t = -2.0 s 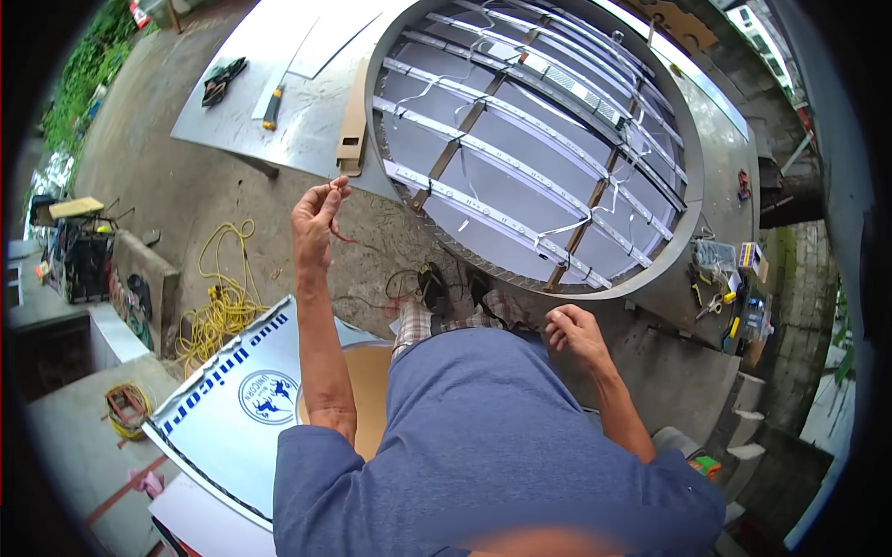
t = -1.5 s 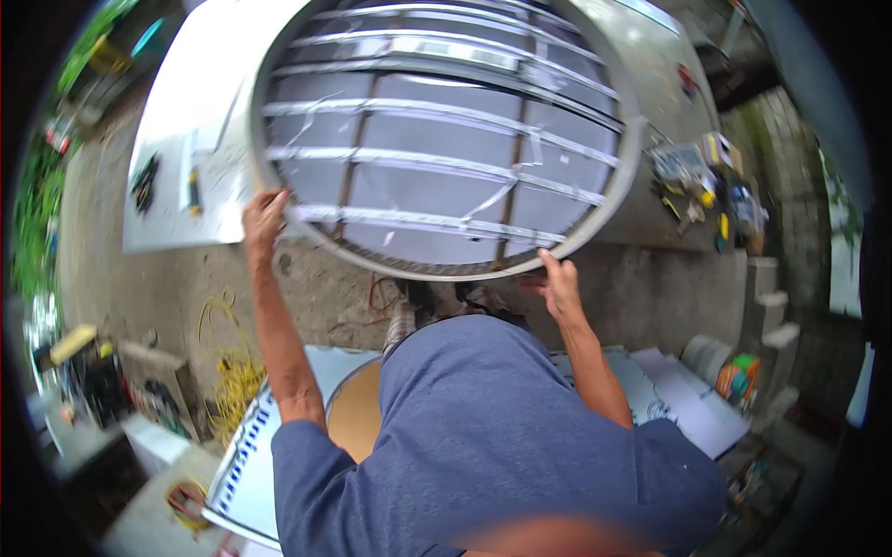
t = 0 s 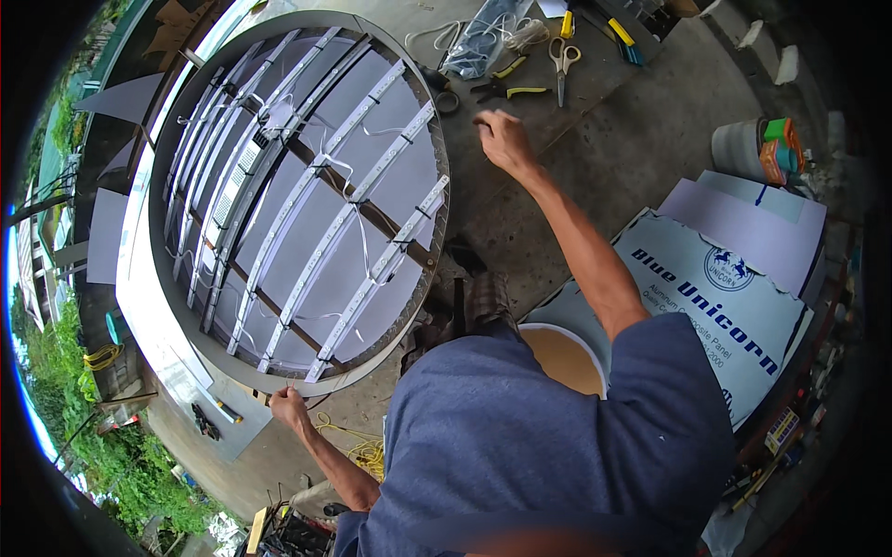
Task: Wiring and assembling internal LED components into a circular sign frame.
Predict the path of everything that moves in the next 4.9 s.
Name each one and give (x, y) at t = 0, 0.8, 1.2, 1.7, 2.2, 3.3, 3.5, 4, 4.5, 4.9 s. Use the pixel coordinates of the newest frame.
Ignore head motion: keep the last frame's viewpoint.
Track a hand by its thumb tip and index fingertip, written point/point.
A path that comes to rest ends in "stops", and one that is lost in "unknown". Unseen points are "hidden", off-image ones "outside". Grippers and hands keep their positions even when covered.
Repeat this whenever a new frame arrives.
red and black wire: hidden (334, 416) (309, 398) (281, 376) (257, 355) (264, 347) (265, 353) hidden hidden hidden
black and yellow screwdriver: (592, 17) hidden hidden hidden hidden (582, 68) (553, 94) (482, 166) (446, 222) (421, 244)
circular sign frame with LED strips: (295, 195) (308, 215) stops
left hand: (289, 388)/(289, 389) (285, 412)/(288, 412) (183, 414)/(187, 402) (212, 248)/(219, 246) (223, 241)/(227, 241) (219, 243)/(223, 242) (215, 246)/(219, 244) (218, 241)/(222, 237) stops
right hand: (473, 125)/(475, 111) (464, 77)/(454, 67) (462, 67)/(458, 58) (491, 55)/(491, 53) (475, 60)/(480, 57) (588, 86)/(560, 80) (551, 121)/(521, 108) (464, 175)/(432, 171) (419, 226)/(404, 215) (390, 234)/(383, 225)

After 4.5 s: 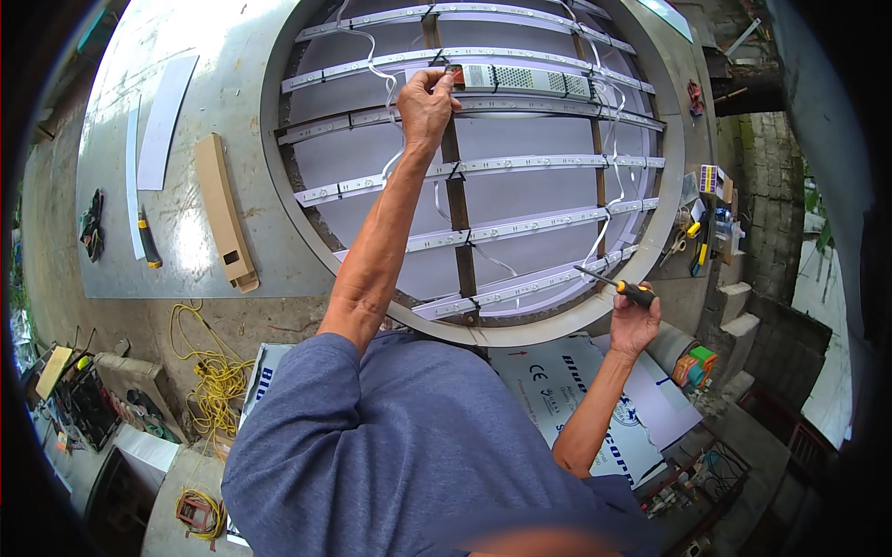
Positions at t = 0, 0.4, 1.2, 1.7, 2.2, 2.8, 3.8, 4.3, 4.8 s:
red and black wire: hidden hidden (434, 106) (349, 172) (350, 158) (341, 163) (333, 174) (352, 180) (349, 188)
black and yellow screwdriver: (623, 288) (595, 281) (629, 193) (551, 186) (478, 103) (485, 140) (500, 106) (548, 60) (502, 33)
left hand: (447, 74)/(449, 75) (461, 75)/(462, 75) (428, 105)/(432, 104) (413, 96)/(411, 103) (406, 95)/(404, 103) (401, 105)/(397, 113) (403, 106)/(398, 113) (417, 96)/(415, 102) (411, 99)/(409, 106)
right hand: (660, 302)/(647, 283) (638, 285)/(622, 268) (679, 226)/(662, 197) (542, 130)/(529, 128) (467, 89)/(475, 88) (470, 127)/(485, 127) (481, 87)/(498, 96) (591, 36)/(595, 28) (526, 6)/(547, 0)

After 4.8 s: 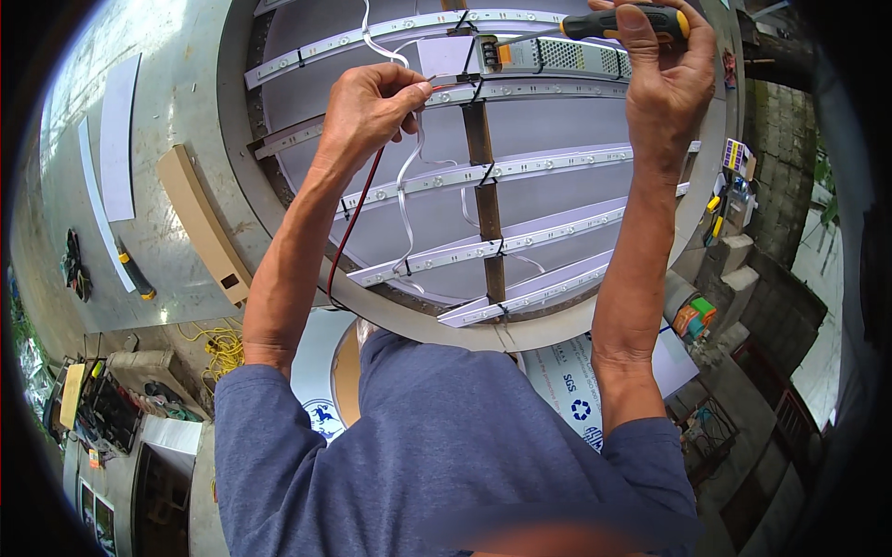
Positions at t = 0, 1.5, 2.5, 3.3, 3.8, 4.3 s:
red and black wire: (358, 209) (383, 225) (388, 224) (392, 219) stops
black and yellow screwdriver: (585, 25) (544, 22) (534, 13) (537, 19) (551, 20) (562, 37)
left hand: (430, 85)/(424, 91) (490, 109)/(487, 105) stops
right hand: (638, 3)/outside (568, 0)/(611, 16) (607, 8)/outside (598, 18)/(565, 1) (599, 23)/outside (610, 46)/(584, 20)

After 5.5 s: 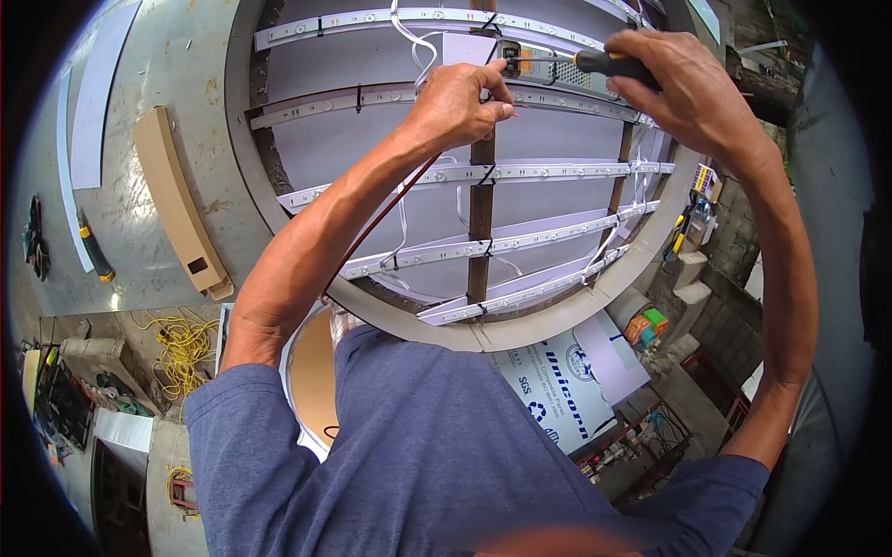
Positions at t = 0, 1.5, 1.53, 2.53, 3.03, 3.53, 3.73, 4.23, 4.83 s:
red and black wire: (385, 212) (393, 206) (393, 205) (398, 200) (398, 191) (508, 169) (506, 220) (515, 284) (549, 317)
black and yellow screwdriver: (583, 60) (586, 51) (586, 50) (588, 51) (599, 53) (646, 186) (589, 222) (551, 285) (575, 323)
left hand: (505, 110)/(502, 106) (508, 106)/(504, 102) (508, 105)/(504, 101) (508, 103)/(506, 99) (510, 96)/(504, 96) (503, 165)/(495, 163) (504, 219)/(494, 208) (508, 280)/(500, 268) (544, 330)/(541, 309)
right hand: (622, 77)/(618, 36) (647, 63)/(600, 33) (647, 65)/(598, 35) (648, 65)/(604, 34) (656, 71)/(624, 38) (575, 182)/(579, 165) (539, 226)/(547, 199) (528, 285)/(537, 276) (548, 318)/(560, 317)

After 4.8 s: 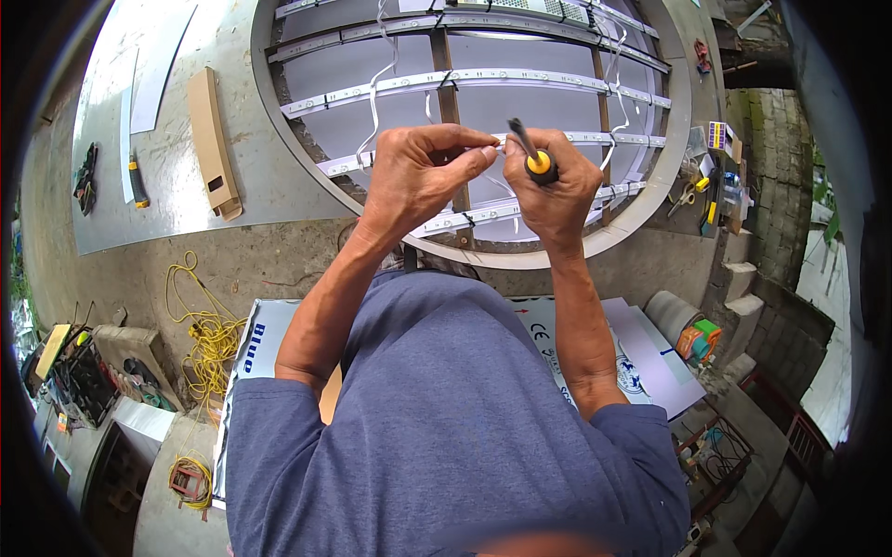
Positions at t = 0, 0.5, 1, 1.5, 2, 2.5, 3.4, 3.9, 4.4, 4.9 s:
red and black wire: (499, 148) (503, 151) (514, 163) (518, 165) (500, 132) (462, 96) (487, 131) (492, 151) (497, 162) (497, 163)
black and yellow screwdriver: (535, 159) (594, 149) (588, 159) (592, 163) (578, 121) (544, 93) (529, 111) (548, 153) (532, 170) (525, 161)
left hand: (491, 154)/(489, 143) (495, 156)/(492, 151) (505, 171)/(501, 162) (513, 173)/(508, 164) (491, 141)/(486, 138) (459, 106)/(464, 95) (485, 135)/(483, 127) (486, 150)/(481, 150) (493, 167)/(490, 155) (491, 165)/(490, 150)
right hand: (503, 157)/(511, 146) (542, 156)/(536, 136) (525, 174)/(521, 158) (527, 167)/(527, 161) (521, 120)/(519, 122) (509, 95)/(494, 104) (494, 131)/(499, 136) (506, 163)/(512, 134) (511, 172)/(513, 155) (506, 163)/(510, 149)

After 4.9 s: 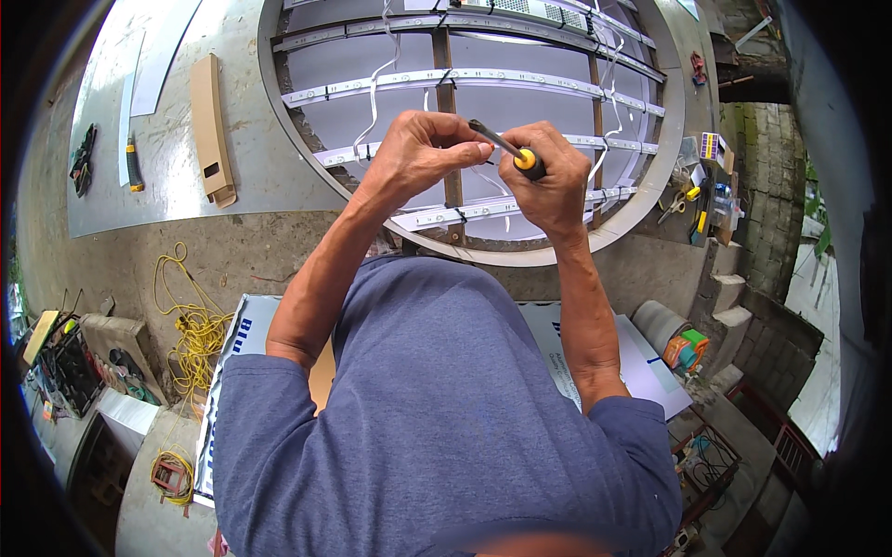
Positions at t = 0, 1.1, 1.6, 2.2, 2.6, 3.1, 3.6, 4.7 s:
red and black wire: (492, 157) (503, 156) (506, 152) (500, 133) (399, 164) (348, 90) (337, 86) (338, 88)
black and yellow screwdriver: (520, 156) (568, 140) (574, 145) (569, 135) (543, 87) outside outside outside
left hand: (487, 158)/(486, 145) (499, 153)/(494, 152) (503, 157)/(499, 152) (493, 142)/(491, 139) (457, 98)/(468, 111) outside/(442, 4) (427, 1)/(424, 8) (437, 4)/(433, 9)
right hand: (501, 158)/(506, 144) (515, 162)/(510, 153) (514, 161)/(513, 149) (517, 133)/(521, 131) (493, 94)/(493, 94) outside outside outside

